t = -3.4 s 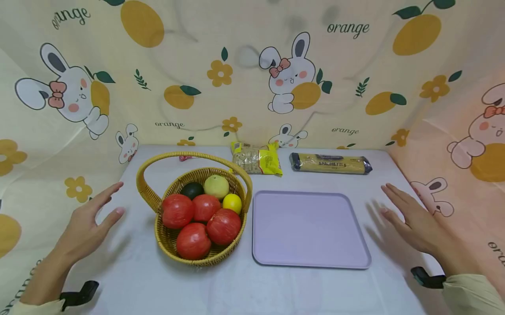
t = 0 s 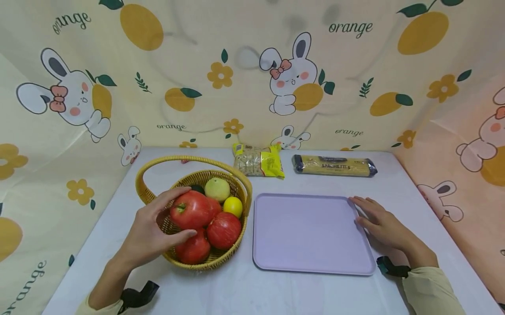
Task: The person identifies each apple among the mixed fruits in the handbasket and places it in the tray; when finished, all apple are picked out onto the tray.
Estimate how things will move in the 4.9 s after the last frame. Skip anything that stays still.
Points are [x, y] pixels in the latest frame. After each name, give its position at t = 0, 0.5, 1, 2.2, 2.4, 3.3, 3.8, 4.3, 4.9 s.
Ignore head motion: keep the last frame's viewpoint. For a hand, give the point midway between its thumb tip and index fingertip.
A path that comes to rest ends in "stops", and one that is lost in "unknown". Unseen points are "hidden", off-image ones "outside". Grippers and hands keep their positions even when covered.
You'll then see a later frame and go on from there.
red apple: [190, 212] [227, 217] [286, 219] [346, 201] [339, 202] [333, 208] stops
left hand: [200, 211] [235, 216] [295, 218] [355, 197] [348, 199] [340, 206] [344, 201] [339, 242] [241, 242]

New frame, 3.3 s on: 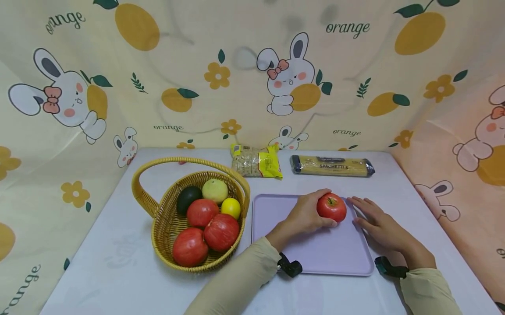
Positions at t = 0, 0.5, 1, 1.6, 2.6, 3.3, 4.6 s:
red apple: [190, 247] [190, 247] [190, 247] [190, 247] [193, 246] [185, 238] [298, 232]
left hand: [338, 207] [342, 201] [338, 242] [239, 244] [205, 245] [197, 237] [307, 230]

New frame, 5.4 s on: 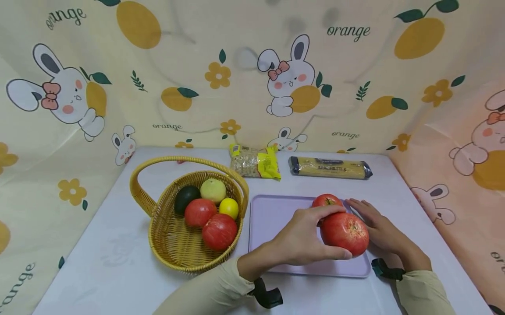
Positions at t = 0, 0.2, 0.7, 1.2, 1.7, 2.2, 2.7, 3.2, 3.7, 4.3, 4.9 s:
red apple: [345, 234] [343, 239] [337, 245] stops
left hand: [353, 232] [351, 236] [345, 241] [346, 246] [345, 245] [348, 239] [301, 247] [221, 238] [211, 237] [218, 234] [228, 226]

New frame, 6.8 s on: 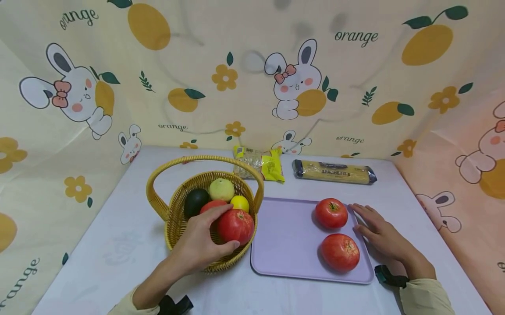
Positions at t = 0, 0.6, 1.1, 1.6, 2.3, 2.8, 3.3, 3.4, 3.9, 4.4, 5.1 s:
red apple: [236, 227] [258, 222] [289, 220] [323, 215] [307, 214] [300, 215] stops
left hand: [242, 224] [262, 221] [293, 217] [325, 211] [313, 210] [305, 210] [305, 213] [305, 213] [307, 211] [293, 219] [244, 221]

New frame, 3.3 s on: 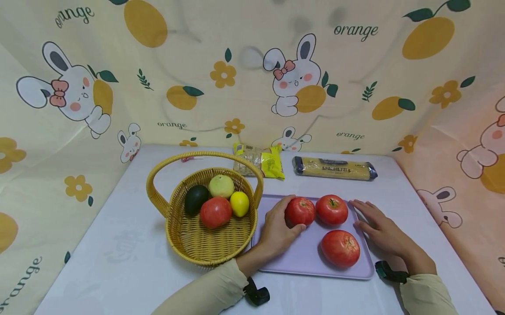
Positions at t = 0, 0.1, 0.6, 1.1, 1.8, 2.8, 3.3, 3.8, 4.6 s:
red apple: [215, 213] [215, 213] [215, 213] [215, 213] [215, 213] [210, 209] [216, 220] [216, 223] [216, 211]
left hand: [304, 209] [304, 209] [307, 207] [292, 216] [244, 218] [212, 201] [222, 211] [225, 220] [227, 209]

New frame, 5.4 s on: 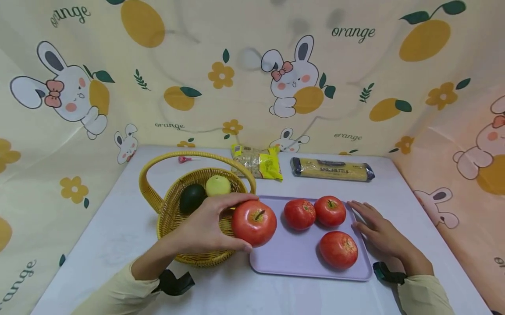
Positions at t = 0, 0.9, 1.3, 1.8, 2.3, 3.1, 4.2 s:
red apple: [254, 223] [304, 232] [307, 241] [303, 244] [302, 248] [302, 250] [299, 247]
left hand: [262, 222] [313, 231] [317, 240] [313, 242] [311, 246] [309, 249] [186, 172]

